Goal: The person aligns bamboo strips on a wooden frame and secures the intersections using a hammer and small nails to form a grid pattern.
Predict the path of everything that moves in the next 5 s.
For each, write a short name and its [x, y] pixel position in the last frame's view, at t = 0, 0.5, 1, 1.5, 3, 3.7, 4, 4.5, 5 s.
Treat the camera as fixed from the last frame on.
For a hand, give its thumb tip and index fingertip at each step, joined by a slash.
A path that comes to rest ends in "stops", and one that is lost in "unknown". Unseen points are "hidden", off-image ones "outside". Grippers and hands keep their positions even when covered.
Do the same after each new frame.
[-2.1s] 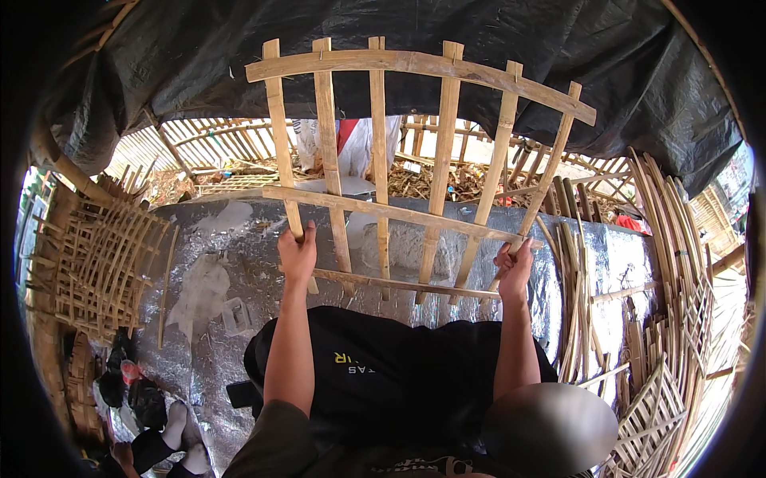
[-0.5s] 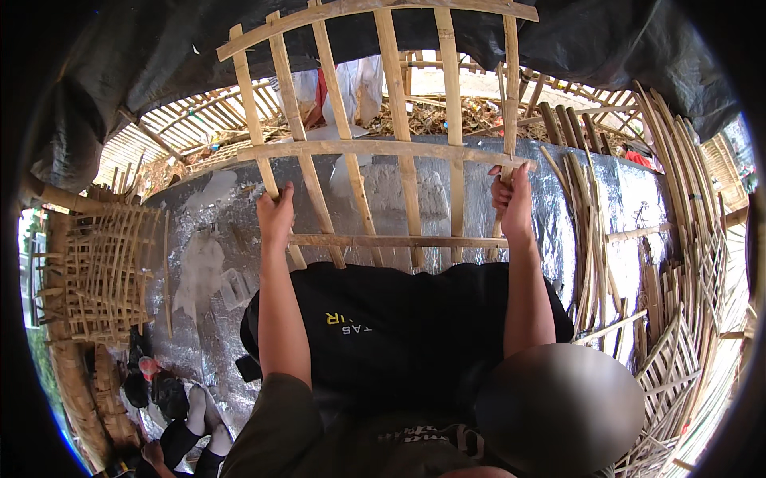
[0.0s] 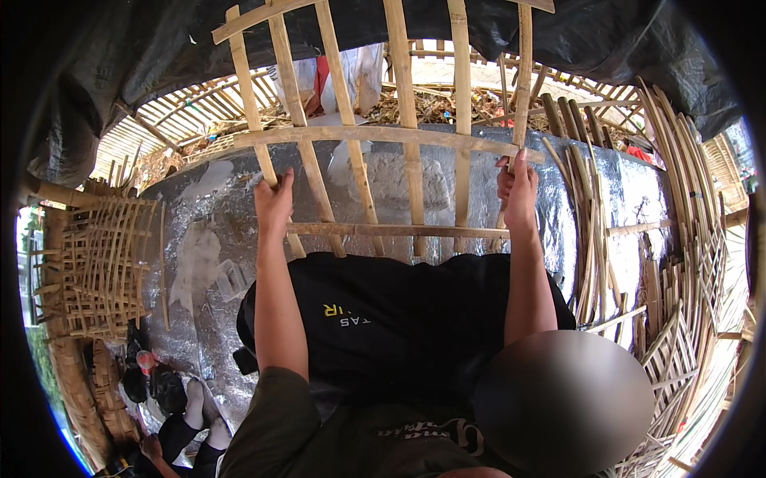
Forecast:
bamboo lattice panel: [383, 135] [388, 135] [389, 124] [391, 128] [391, 276] [497, 162] [493, 49] [439, 24] [384, 69]
left hand: [289, 169]/[286, 191] [294, 171]/[288, 191] [292, 161]/[287, 180] [282, 161]/[285, 180] [237, 132]/[215, 102] [270, 107]/[249, 50] [232, 43]/[249, 43] [280, 6]/[283, 18] [241, 43]/[254, 43]
right hand: [522, 151]/[500, 167] [540, 158]/[507, 169] [582, 159]/[547, 146] [665, 170]/[654, 165] [589, 236]/[578, 188] [667, 210]/[653, 198] [681, 144]/[663, 122] [632, 97]/[615, 80] [569, 106]/[550, 96]

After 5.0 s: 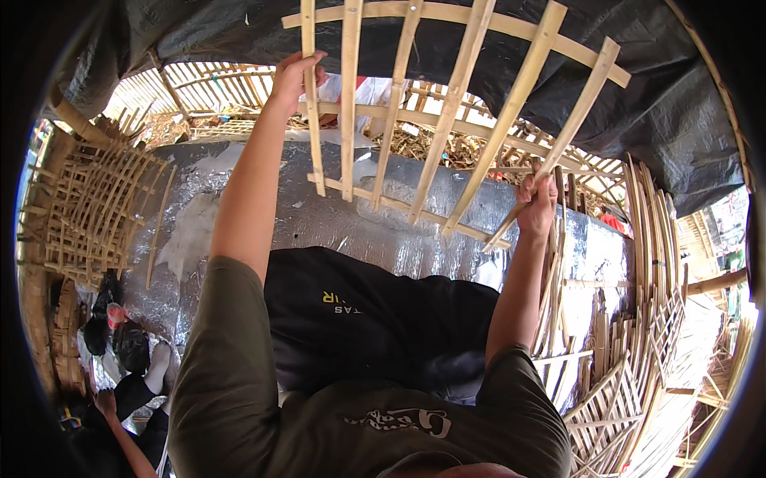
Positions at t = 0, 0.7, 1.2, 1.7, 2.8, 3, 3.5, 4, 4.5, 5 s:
bamboo lattice panel: [425, 121] [410, 128] [422, 132] [424, 131] [448, 132] [430, 127] [429, 138] [423, 135] [419, 134] [426, 134]
left hand: [319, 55]/[327, 58] [307, 77]/[307, 96] [317, 78]/[315, 107] [315, 78]/[311, 106] [347, 151]/[331, 132] [338, 147]/[331, 148] [332, 145]/[322, 163] stops
right hand: [550, 178]/[538, 168] [553, 262]/[538, 255] [534, 253]/[520, 251] [491, 201]/[511, 190] [508, 196]/[527, 187] [506, 196]/[527, 187] [491, 196]/[513, 190] [489, 197]/[516, 182] [487, 196]/[515, 181] [494, 194]/[515, 182]

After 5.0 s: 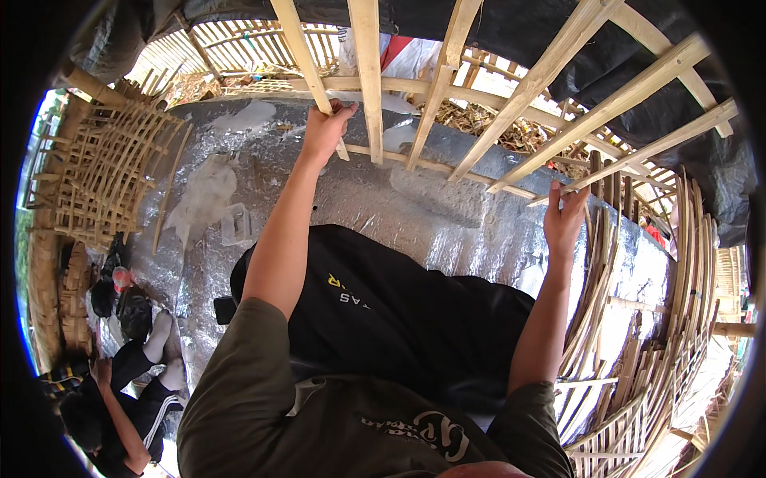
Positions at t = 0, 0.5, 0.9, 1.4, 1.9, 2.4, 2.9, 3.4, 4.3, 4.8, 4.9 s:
bamboo lattice panel: [479, 98] [488, 94] [478, 89] [475, 89] [474, 99] [475, 98] [474, 95] [475, 96] [474, 97] [473, 84] [469, 81]
right hand: [554, 184]/[580, 175] [581, 186]/[602, 179] [577, 182]/[588, 172] [556, 183]/[573, 173] [561, 183]/[569, 179] [558, 181]/[567, 177] [559, 180]/[566, 176] [561, 183]/[565, 180] stops

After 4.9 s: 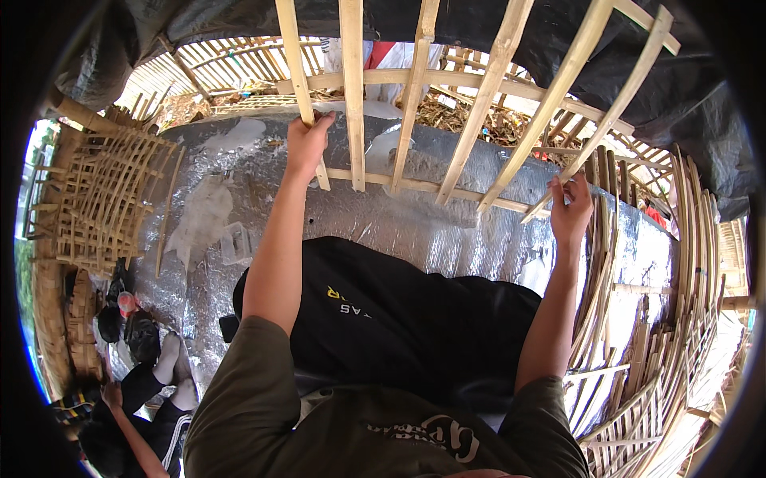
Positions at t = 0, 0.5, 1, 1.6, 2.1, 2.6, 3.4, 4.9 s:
bamboo lattice panel: [452, 80] [442, 126] [427, 156] [425, 153] [432, 151] [430, 155] [428, 152] [438, 146]
left hand: [332, 114]/[322, 130] [338, 139]/[330, 157] [340, 170]/[333, 184] [210, 253]/[203, 260] [231, 307]/[216, 329] [225, 306]/[215, 328] [179, 282]/[182, 291] [249, 379]/[233, 376]
right hand: [557, 178]/[562, 174] [521, 218]/[533, 215] [506, 234]/[517, 231] [509, 227]/[518, 228] [514, 228]/[522, 231] [514, 228]/[521, 231] [508, 225]/[515, 228] [501, 211]/[505, 214]

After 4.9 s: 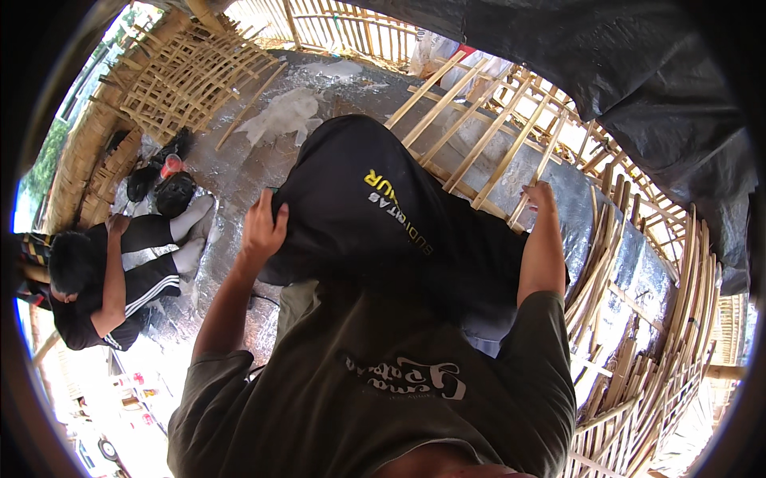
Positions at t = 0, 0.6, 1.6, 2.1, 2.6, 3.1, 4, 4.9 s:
left hand: [284, 209]/[273, 199] [490, 183]/[485, 161] [252, 182]/[244, 186] [269, 196]/[251, 209] [277, 158]/[258, 166] [443, 130]/[431, 122] [447, 153]/[441, 145] [460, 175]/[460, 169]
right hand: [522, 186]/[524, 190] [524, 189]/[532, 190] [526, 202]/[535, 204] [527, 203]/[537, 205] [525, 205]/[534, 210] [519, 205]/[532, 205] [584, 213]/[592, 224] [540, 306]/[541, 309]

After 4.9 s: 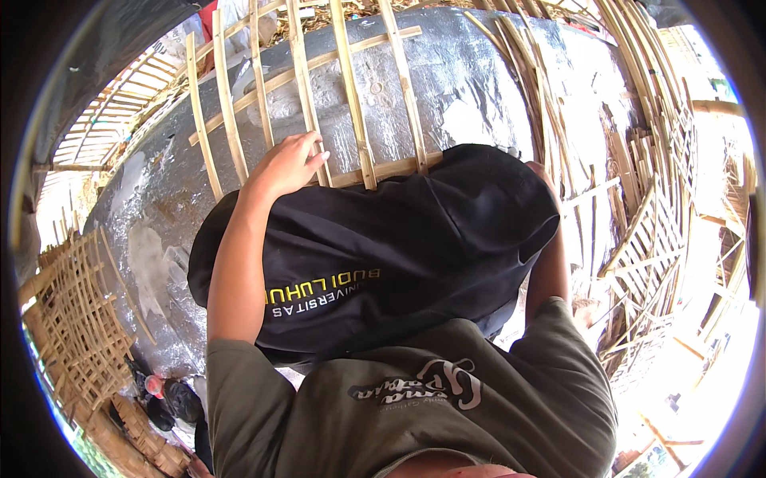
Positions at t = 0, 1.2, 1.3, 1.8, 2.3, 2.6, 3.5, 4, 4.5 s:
small hammer with wooden handle: hidden [556, 136] [558, 112] [478, 82] [474, 95] stops
left hand: [328, 153]/[322, 141] [334, 149]/[323, 138] [332, 149]/[322, 138] [326, 145]/[316, 135] [311, 146]/[302, 135] [307, 148]/[297, 138] stops
right hand: [518, 175]/[519, 174] [553, 143]/[561, 138] [556, 118]/[565, 111] [474, 81]/[485, 86] [464, 93]/[482, 105] [461, 97]/[477, 100] [461, 95]/[480, 104] [464, 94]/[477, 97] [462, 96]/[476, 98]

